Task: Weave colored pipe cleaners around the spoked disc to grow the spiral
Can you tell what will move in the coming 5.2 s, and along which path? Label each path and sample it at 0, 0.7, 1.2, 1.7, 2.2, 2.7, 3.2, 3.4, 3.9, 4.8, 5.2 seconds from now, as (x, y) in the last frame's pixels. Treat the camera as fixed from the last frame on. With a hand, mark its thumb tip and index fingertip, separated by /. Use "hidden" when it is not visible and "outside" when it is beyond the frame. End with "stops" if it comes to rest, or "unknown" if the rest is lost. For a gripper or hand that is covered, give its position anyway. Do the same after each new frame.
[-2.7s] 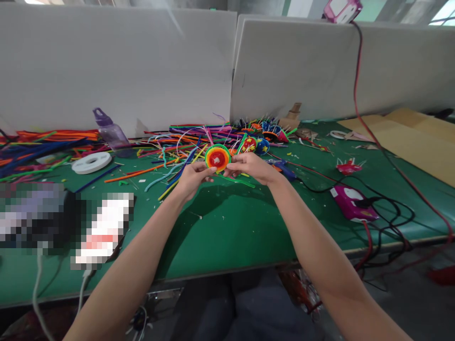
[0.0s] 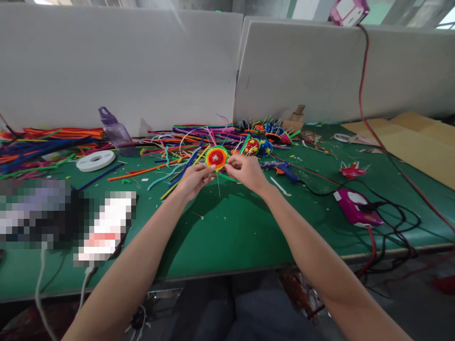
right hand: (225, 167)/(227, 170) (224, 174)/(228, 175) (226, 165)/(224, 168) (225, 164)/(227, 169) (219, 167)/(226, 172) (223, 169)/(224, 170) (231, 167)/(230, 171) (231, 165)/(228, 169) (229, 164)/(227, 168) (233, 155)/(229, 147) (227, 159)/(221, 148)

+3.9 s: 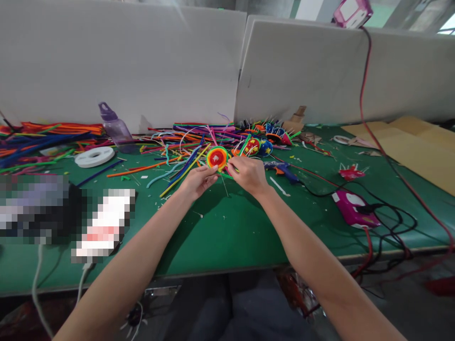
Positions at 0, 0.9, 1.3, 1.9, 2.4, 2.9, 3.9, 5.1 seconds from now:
spoked disc woven with red, orange, yellow and green pipe cleaners: (217, 158) (216, 155) (221, 160) (219, 162) (218, 163) (204, 149) (209, 152) (215, 154)
left hand: (218, 168)/(216, 168) (219, 164)/(213, 167) (220, 164)/(215, 172) (220, 168)/(219, 175) (219, 172)/(221, 171) (207, 153)/(202, 157) (211, 158)/(205, 162) (216, 162)/(210, 167)
right hand: (230, 163)/(227, 167) (234, 154)/(230, 145) (228, 158)/(222, 147) (218, 167)/(211, 152) (216, 170)/(211, 164) (216, 171)/(215, 166) (228, 162)/(223, 164) (231, 159)/(235, 162)

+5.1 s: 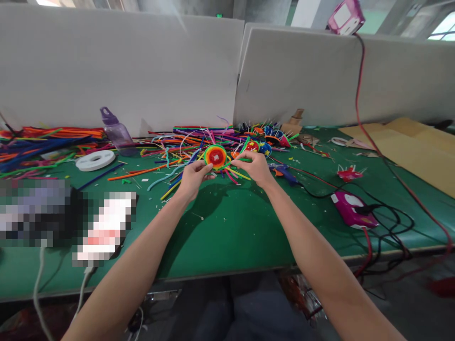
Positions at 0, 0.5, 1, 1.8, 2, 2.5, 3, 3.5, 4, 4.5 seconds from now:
spoked disc woven with red, orange, yellow and green pipe cleaners: (215, 157) (220, 158) (221, 159) (220, 160) (220, 160) (208, 152) (215, 158) (221, 163) (221, 165) (222, 158)
left hand: (217, 164)/(211, 169) (219, 166)/(215, 169) (220, 168)/(218, 168) (218, 168)/(215, 170) (219, 168)/(215, 170) (209, 160)/(205, 164) (215, 165)/(211, 168) (219, 171)/(214, 172) (216, 167)/(215, 166) (206, 158)/(206, 166)
right hand: (231, 161)/(235, 164) (237, 159)/(241, 163) (238, 155)/(240, 158) (234, 153)/(240, 159) (236, 151)/(242, 159) (236, 152)/(240, 161) (237, 152)/(241, 157) (234, 157)/(238, 164) (231, 167)/(241, 174) (233, 159)/(241, 167)

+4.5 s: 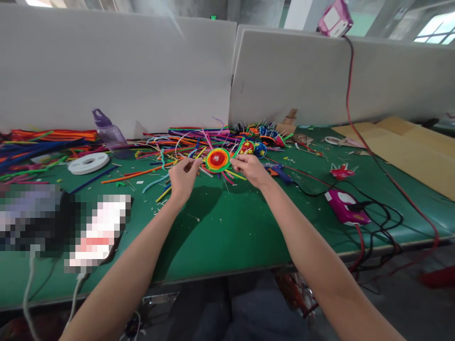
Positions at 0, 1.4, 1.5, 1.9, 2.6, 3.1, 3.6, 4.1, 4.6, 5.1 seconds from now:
spoked disc woven with red, orange, yellow and green pipe cleaners: (218, 159) (212, 161) (213, 162) (215, 164) (209, 164) (210, 165) (219, 157) (216, 159) stops
left hand: (201, 160)/(201, 167) (216, 174)/(212, 171) (217, 176)/(213, 172) (220, 181)/(216, 174) (218, 177)/(212, 175) (219, 178)/(210, 178) (213, 167)/(213, 171) (213, 166)/(211, 170) (214, 166)/(207, 175) (211, 164)/(207, 173)
right hand: (228, 160)/(236, 168) (225, 162)/(232, 167) (225, 163)/(232, 167) (226, 163)/(233, 167) (222, 163)/(226, 167) (221, 161)/(225, 166) (227, 154)/(231, 162) stops

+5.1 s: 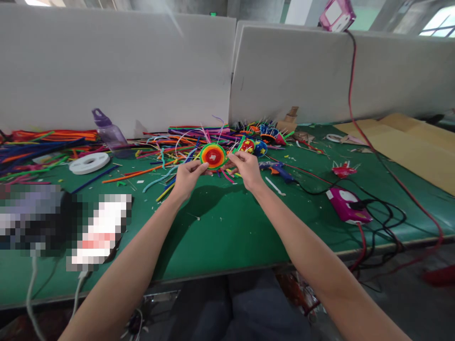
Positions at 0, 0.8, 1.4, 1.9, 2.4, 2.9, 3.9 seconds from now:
left hand: (211, 163)/(207, 171) (212, 163)/(209, 174) (210, 162)/(209, 163) (209, 161)/(208, 166) (213, 166)/(208, 174) (216, 172)/(212, 168) (215, 174)/(211, 170)
right hand: (226, 153)/(229, 160) (231, 150)/(233, 158) (218, 158)/(221, 163) (219, 160)/(222, 163) (227, 162)/(228, 163) (226, 160)/(226, 161) (223, 159)/(221, 165)

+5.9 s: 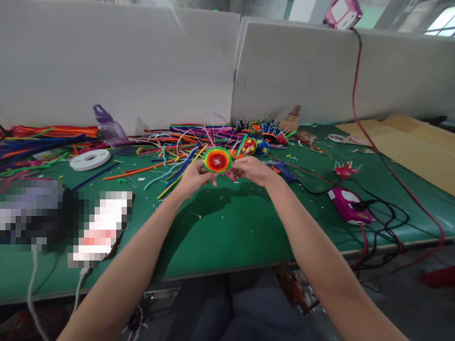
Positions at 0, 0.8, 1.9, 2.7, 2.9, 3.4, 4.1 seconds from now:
right hand: (227, 165)/(229, 173) (225, 164)/(227, 171) (225, 159)/(221, 161) (223, 161)/(225, 167) (222, 165)/(225, 169) (221, 169)/(222, 173) (225, 162)/(223, 168)

